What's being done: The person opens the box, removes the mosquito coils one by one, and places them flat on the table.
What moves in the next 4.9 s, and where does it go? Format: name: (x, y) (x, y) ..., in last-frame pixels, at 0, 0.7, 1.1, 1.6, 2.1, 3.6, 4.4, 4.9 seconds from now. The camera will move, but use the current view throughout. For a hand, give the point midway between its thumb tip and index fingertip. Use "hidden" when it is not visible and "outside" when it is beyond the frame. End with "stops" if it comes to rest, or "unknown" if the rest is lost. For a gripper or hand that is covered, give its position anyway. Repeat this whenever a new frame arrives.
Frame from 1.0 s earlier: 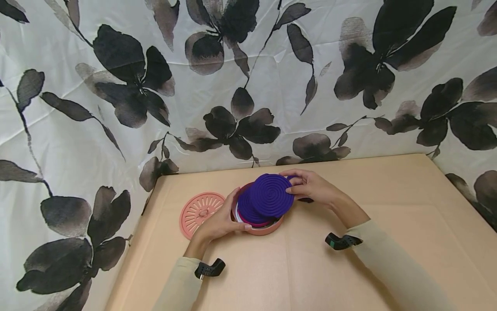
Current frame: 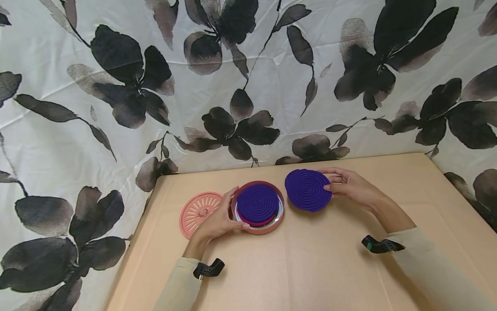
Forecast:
purple mosquito coil: (310, 191) (327, 183) (333, 181) (340, 177) (345, 179) (342, 175) stops
right hand: (322, 180) (338, 175) (346, 173) (353, 170) (360, 171) (360, 168) (328, 166) (312, 169)

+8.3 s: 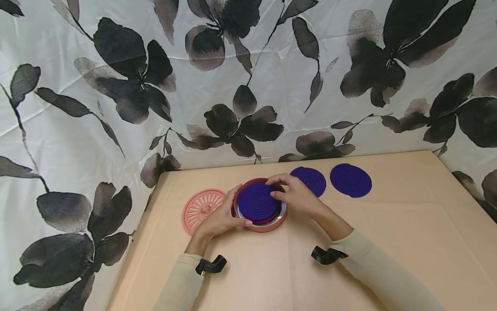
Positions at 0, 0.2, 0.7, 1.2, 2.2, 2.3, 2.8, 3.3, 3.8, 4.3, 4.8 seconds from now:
purple mosquito coil: (258, 201) (257, 202) (256, 203) (257, 203) (260, 204) (260, 204) (265, 204) (270, 197) (274, 195) (276, 200) (274, 204)
right hand: (268, 190) (271, 189) (267, 188) (266, 195) (271, 195) (272, 196) (274, 195) (280, 188) (286, 185) (287, 192) (285, 196)

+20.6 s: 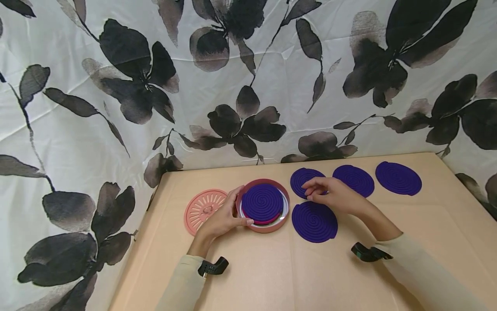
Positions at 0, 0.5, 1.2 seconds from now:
right hand: (307, 194) (293, 192) (276, 190)

